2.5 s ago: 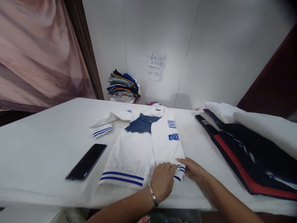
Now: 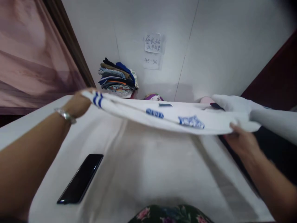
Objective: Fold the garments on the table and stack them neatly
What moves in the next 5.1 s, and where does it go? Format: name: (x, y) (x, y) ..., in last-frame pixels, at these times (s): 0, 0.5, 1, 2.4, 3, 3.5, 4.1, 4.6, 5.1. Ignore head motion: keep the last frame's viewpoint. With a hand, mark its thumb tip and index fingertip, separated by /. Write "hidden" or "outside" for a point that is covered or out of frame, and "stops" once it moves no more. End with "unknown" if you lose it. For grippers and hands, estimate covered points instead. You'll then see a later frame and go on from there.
white jacket with blue stripes and badges: (167, 115) (164, 145) (163, 148) (152, 147) (153, 148) (160, 147) (161, 147) (163, 147) (164, 152)
right hand: (228, 125)/(233, 119) (215, 164)/(218, 160) (232, 171)/(235, 161) (160, 112)/(157, 110) (169, 93)/(168, 93) unknown

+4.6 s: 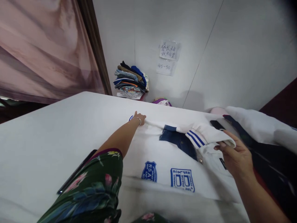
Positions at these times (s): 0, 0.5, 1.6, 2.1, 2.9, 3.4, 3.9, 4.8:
white jacket with blue stripes and badges: (167, 155) (167, 161) (165, 166) (163, 166) (165, 165) (167, 164) (171, 166) (175, 173)
left hand: (142, 123)/(146, 119) (129, 141)/(131, 141) (125, 143)/(131, 137) (124, 140)/(131, 136) (125, 139)/(129, 135) (141, 139)/(139, 133) (140, 139)/(139, 133) outside
right hand: (219, 143)/(224, 132) (235, 196)/(235, 176) (202, 147)/(205, 150) (219, 174)/(220, 175) (211, 151)/(211, 145) (189, 154)/(189, 146) (198, 156)/(195, 151) (222, 158)/(213, 154)

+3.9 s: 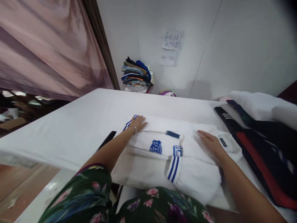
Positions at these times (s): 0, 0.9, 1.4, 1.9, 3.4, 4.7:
white jacket with blue stripes and badges: (174, 144) (175, 143) (167, 133) (170, 137) (167, 137) (172, 137)
left hand: (148, 123)/(147, 119) (195, 193)/(189, 183) unknown
right hand: (198, 135)/(196, 132) (218, 133)/(211, 132) (214, 123)/(207, 128) (209, 127)/(208, 127) (194, 130)/(196, 125) (170, 140)/(171, 131)

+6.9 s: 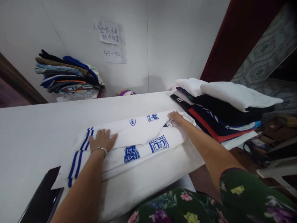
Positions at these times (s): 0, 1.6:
white jacket with blue stripes and badges: (137, 140) (148, 136)
left hand: (116, 134)/(109, 130) (92, 140)/(79, 146)

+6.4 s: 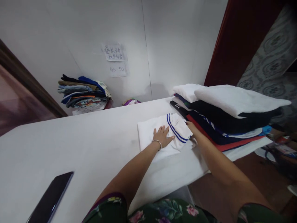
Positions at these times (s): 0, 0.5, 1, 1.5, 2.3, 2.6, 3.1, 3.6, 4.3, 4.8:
white jacket with blue stripes and badges: (163, 135) (164, 138) (164, 139) (164, 138) (147, 146) (149, 147) (149, 147) (149, 146) (146, 146) (147, 144)
left hand: (174, 137)/(168, 127) (171, 136)/(169, 126) (157, 135)/(153, 130) unknown

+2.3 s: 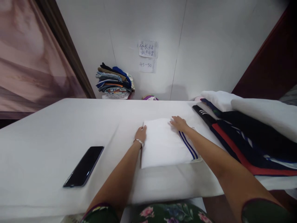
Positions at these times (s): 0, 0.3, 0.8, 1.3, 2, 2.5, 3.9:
left hand: (145, 126)/(145, 128) (147, 129)/(144, 127) (148, 130)/(145, 127) (149, 130)/(146, 127) (158, 143)/(156, 135) (149, 162)/(156, 152) (157, 155)/(156, 146)
right hand: (172, 122)/(172, 118) (171, 121)/(173, 123) (173, 122)/(175, 123) (168, 134)/(166, 128) (195, 165)/(190, 152) (198, 154)/(189, 148) (176, 145)/(175, 138)

